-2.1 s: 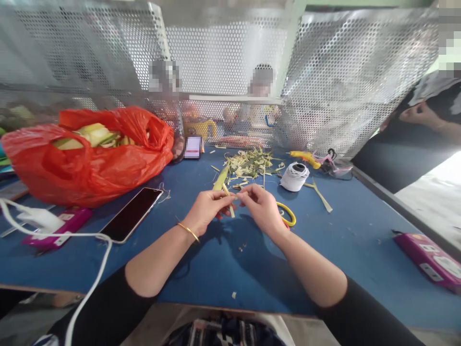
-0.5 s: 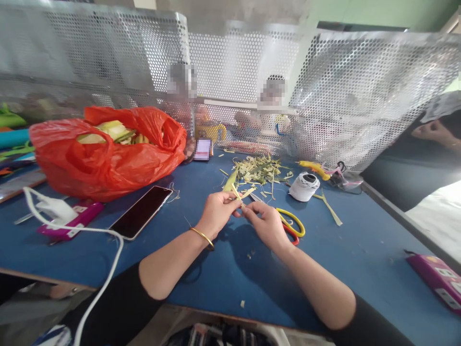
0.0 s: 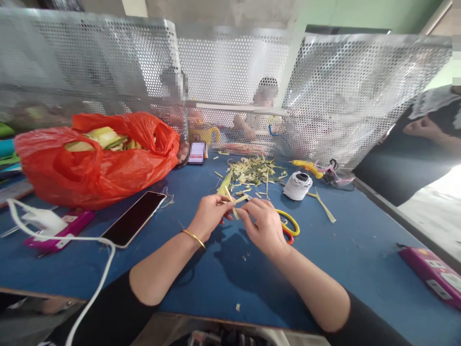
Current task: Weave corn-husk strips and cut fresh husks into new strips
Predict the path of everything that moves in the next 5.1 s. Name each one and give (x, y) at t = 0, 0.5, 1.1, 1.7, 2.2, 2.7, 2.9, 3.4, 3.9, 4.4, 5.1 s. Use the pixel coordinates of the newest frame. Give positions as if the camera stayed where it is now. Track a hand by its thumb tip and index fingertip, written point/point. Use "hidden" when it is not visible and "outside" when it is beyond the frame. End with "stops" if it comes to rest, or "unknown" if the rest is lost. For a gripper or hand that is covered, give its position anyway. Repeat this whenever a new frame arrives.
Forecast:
woven corn-husk cross: (233, 203) (232, 206) (238, 214) (236, 206) (235, 201) (232, 200) (235, 203) (241, 214) (238, 211) (236, 203) (239, 206)
left hand: (237, 204)/(236, 205) (237, 204)/(238, 209) (244, 213)/(242, 227) (238, 207)/(238, 216) (236, 198)/(239, 201) (234, 201)/(236, 200) (238, 205)/(238, 205) (248, 212)/(244, 223) (243, 206)/(243, 213) (235, 208)/(240, 208) (246, 212)/(241, 208)
right hand: (239, 207)/(238, 218) (242, 211)/(242, 224) (241, 206)/(246, 214) (242, 205)/(244, 213) (246, 197)/(248, 212) (238, 205)/(247, 220) (235, 215)/(243, 225) (240, 205)/(242, 210) (242, 202)/(247, 212) (233, 216)/(229, 218) (231, 220)/(230, 230)

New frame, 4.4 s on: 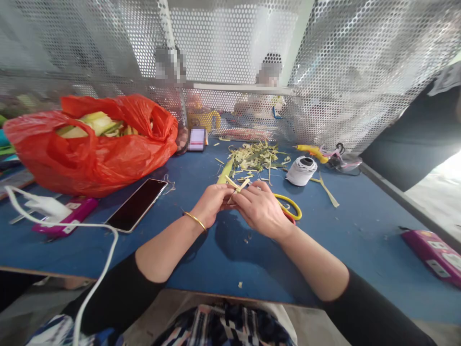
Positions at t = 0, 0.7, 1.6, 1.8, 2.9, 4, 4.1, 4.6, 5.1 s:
woven corn-husk cross: (238, 188) (241, 191) (244, 202) stops
pale narrow husk strip: (328, 192) (328, 192) (330, 192) (329, 191) (243, 164) (240, 169) (242, 175) (262, 170) hidden
left hand: (237, 194)/(242, 194) (249, 198)/(244, 194) (245, 202)/(250, 202) (240, 205)/(245, 205) (243, 157)/(239, 165) (248, 174)/(247, 181) (254, 177)/(250, 183) (232, 157)/(228, 165) (238, 170)/(234, 169)
right hand: (235, 202)/(231, 203) (233, 206)/(232, 215) (327, 191)/(334, 197) (333, 198)/(337, 198) (255, 167)/(255, 176) (249, 181)/(253, 183) (247, 184)/(253, 191) (260, 174)/(265, 184) (320, 168)/(318, 165)

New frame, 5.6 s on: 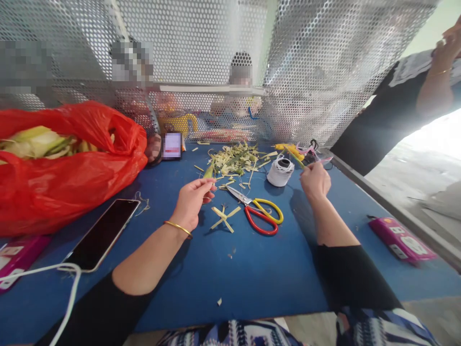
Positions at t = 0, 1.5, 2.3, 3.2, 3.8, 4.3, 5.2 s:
green tapered corn husk: (299, 161) (219, 188) (221, 181) (227, 191) (232, 191) (229, 194) (224, 185)
left hand: (218, 182)/(215, 182) (228, 183)/(224, 191) (236, 194)/(232, 195) (227, 191)/(227, 194) (224, 192)/(226, 197) (226, 193)/(225, 197) (213, 167)/(199, 185)
right hand: (305, 171)/(299, 170) (223, 202)/(227, 208) (227, 196)/(234, 205) (233, 194)/(235, 202) (236, 195)/(237, 196) (234, 191)/(234, 195) (242, 187)/(246, 196)

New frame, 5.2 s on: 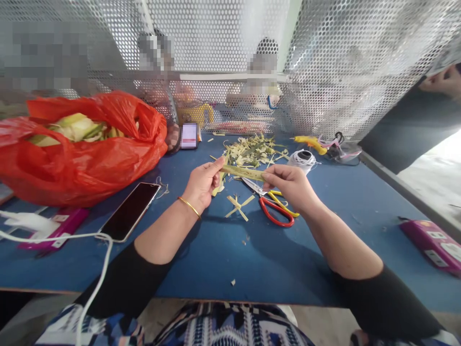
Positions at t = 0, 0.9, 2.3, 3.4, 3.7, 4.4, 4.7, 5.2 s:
green tapered corn husk: (242, 172) (234, 172) (256, 181) (311, 151) (291, 157) (262, 174) (264, 182) (265, 190)
left hand: (232, 154)/(217, 171) (247, 177)/(241, 185) (251, 193)/(252, 199) (231, 166)/(227, 172) (232, 141)/(231, 144) (261, 184)/(255, 195) (261, 197)/(257, 204) (267, 211)/(274, 199)
right hand: (260, 175)/(264, 185) (246, 188)/(247, 193) (261, 173)/(260, 180) (305, 149)/(308, 158) (287, 154)/(289, 163) (261, 174)/(265, 182) (259, 173)/(261, 179) (266, 165)/(267, 173)

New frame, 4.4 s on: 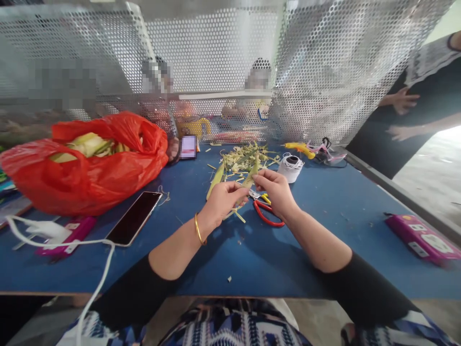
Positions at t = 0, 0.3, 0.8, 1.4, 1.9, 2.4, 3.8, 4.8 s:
green tapered corn husk: (251, 177) (253, 184) (254, 191) (237, 190) (229, 177) (231, 172) (229, 166) (234, 170)
red and yellow scissors: (264, 207) (264, 207) (264, 207) (264, 207) (264, 207) (262, 201) (266, 185) (270, 189)
left hand: (251, 187)/(246, 196) (251, 197)/(248, 204) (255, 209)/(261, 198) (241, 193)/(243, 180) (237, 179)/(238, 180) (244, 158)/(242, 161) (238, 164)/(236, 165) (245, 170)/(244, 166)
right hand: (250, 177)/(255, 184) (248, 177)/(251, 182) (254, 169)/(257, 177) (250, 181)/(245, 180) (256, 188)/(253, 187) (271, 200)/(264, 195) (254, 196)/(256, 182) (267, 191)/(268, 188)

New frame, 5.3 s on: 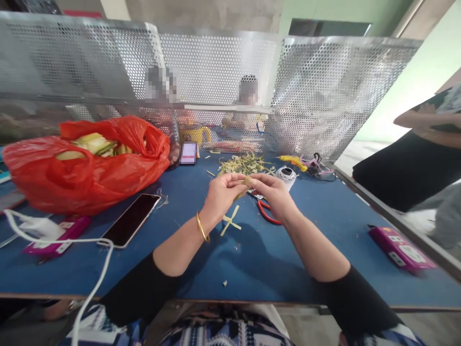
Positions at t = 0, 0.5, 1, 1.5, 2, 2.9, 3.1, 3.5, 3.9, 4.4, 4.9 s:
green tapered corn husk: (247, 182) (257, 184) (265, 178) (246, 186) (231, 173) (230, 173) (232, 173) (230, 174) (226, 177) (225, 176) (232, 175)
left hand: (249, 186)/(247, 179) (250, 200)/(249, 201) (245, 194)/(244, 195) (235, 174)/(241, 183) (245, 181)/(240, 186) (238, 189)/(236, 190) (240, 193)/(236, 191) (241, 193)/(236, 193) (238, 191)/(232, 190) (238, 193)/(232, 191) (240, 193)/(235, 191)
right hand: (249, 180)/(245, 181) (264, 170)/(265, 179) (282, 163)/(281, 170) (255, 193)/(247, 191) (243, 192)/(238, 192) (239, 192)/(240, 197) (240, 193)/(242, 196) (238, 193)/(245, 189) (237, 192)/(238, 192) (237, 194)/(234, 197) (240, 195)/(240, 198)

